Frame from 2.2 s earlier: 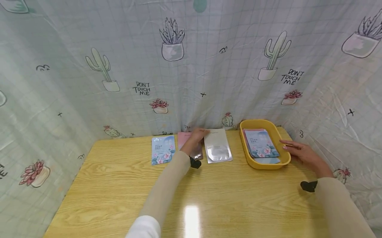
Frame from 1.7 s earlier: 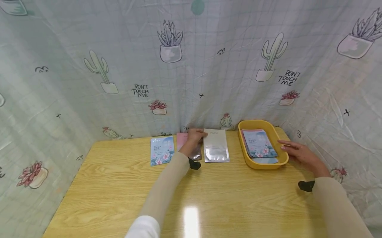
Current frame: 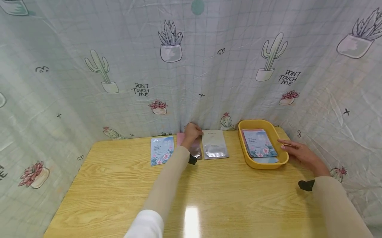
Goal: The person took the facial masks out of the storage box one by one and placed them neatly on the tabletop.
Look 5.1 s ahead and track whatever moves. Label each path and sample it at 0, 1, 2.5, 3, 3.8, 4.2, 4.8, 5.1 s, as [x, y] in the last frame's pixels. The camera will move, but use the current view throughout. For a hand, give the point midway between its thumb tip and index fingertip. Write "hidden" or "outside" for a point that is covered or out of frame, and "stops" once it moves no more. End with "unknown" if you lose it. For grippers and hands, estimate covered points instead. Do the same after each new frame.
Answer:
blue floral facial mask packet: [260, 143] [260, 143] [260, 143] [262, 146] [266, 149] [266, 149] [262, 141] [264, 137]
left hand: [201, 133] [231, 127] [262, 138] unknown

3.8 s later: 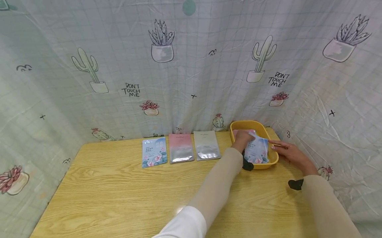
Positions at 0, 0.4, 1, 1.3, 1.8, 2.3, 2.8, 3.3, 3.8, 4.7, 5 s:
blue floral facial mask packet: [257, 149] [257, 149] [253, 142] [255, 138] [252, 137] [249, 138] [228, 142] [189, 145] [173, 150] [151, 166] [150, 174]
left hand: [251, 137] [252, 138] [251, 130] [252, 125] [250, 124] [244, 125] [224, 128] [184, 132] [169, 136] [147, 151] [147, 158]

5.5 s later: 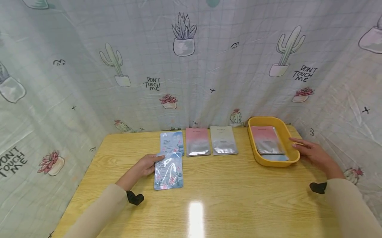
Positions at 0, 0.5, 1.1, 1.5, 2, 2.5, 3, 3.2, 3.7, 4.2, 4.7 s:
left hand: [164, 156] [162, 152] [162, 152] [164, 157] [161, 158] [160, 159] [158, 158] [157, 159] [158, 160] [157, 161] [156, 157]

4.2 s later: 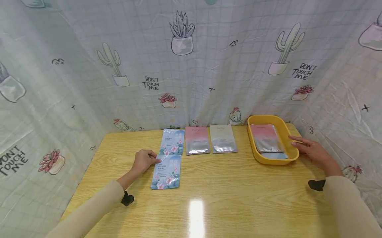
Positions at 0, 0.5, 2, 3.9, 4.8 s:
pink and silver facial mask packet: [267, 139] [267, 139] [267, 139] hidden [274, 144]
left hand: [157, 160] [155, 156] [247, 127] unknown

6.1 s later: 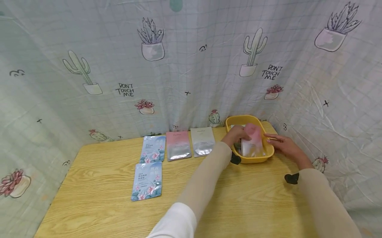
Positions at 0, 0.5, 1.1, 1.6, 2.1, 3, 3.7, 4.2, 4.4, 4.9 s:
pink and silver facial mask packet: [253, 141] [252, 138] [250, 134] [243, 128] [217, 126] [177, 145] [172, 165] [175, 173] [177, 176] [181, 179]
left hand: [249, 138] [246, 134] [243, 127] [234, 120] [207, 120] [170, 137] [166, 154] [169, 163] [170, 168] [171, 170]

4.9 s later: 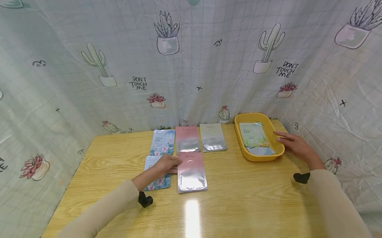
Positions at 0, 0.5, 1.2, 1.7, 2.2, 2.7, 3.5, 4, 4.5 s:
left hand: [180, 163] [177, 163] [178, 160] [177, 158] [176, 155] [182, 142] [244, 122] unknown

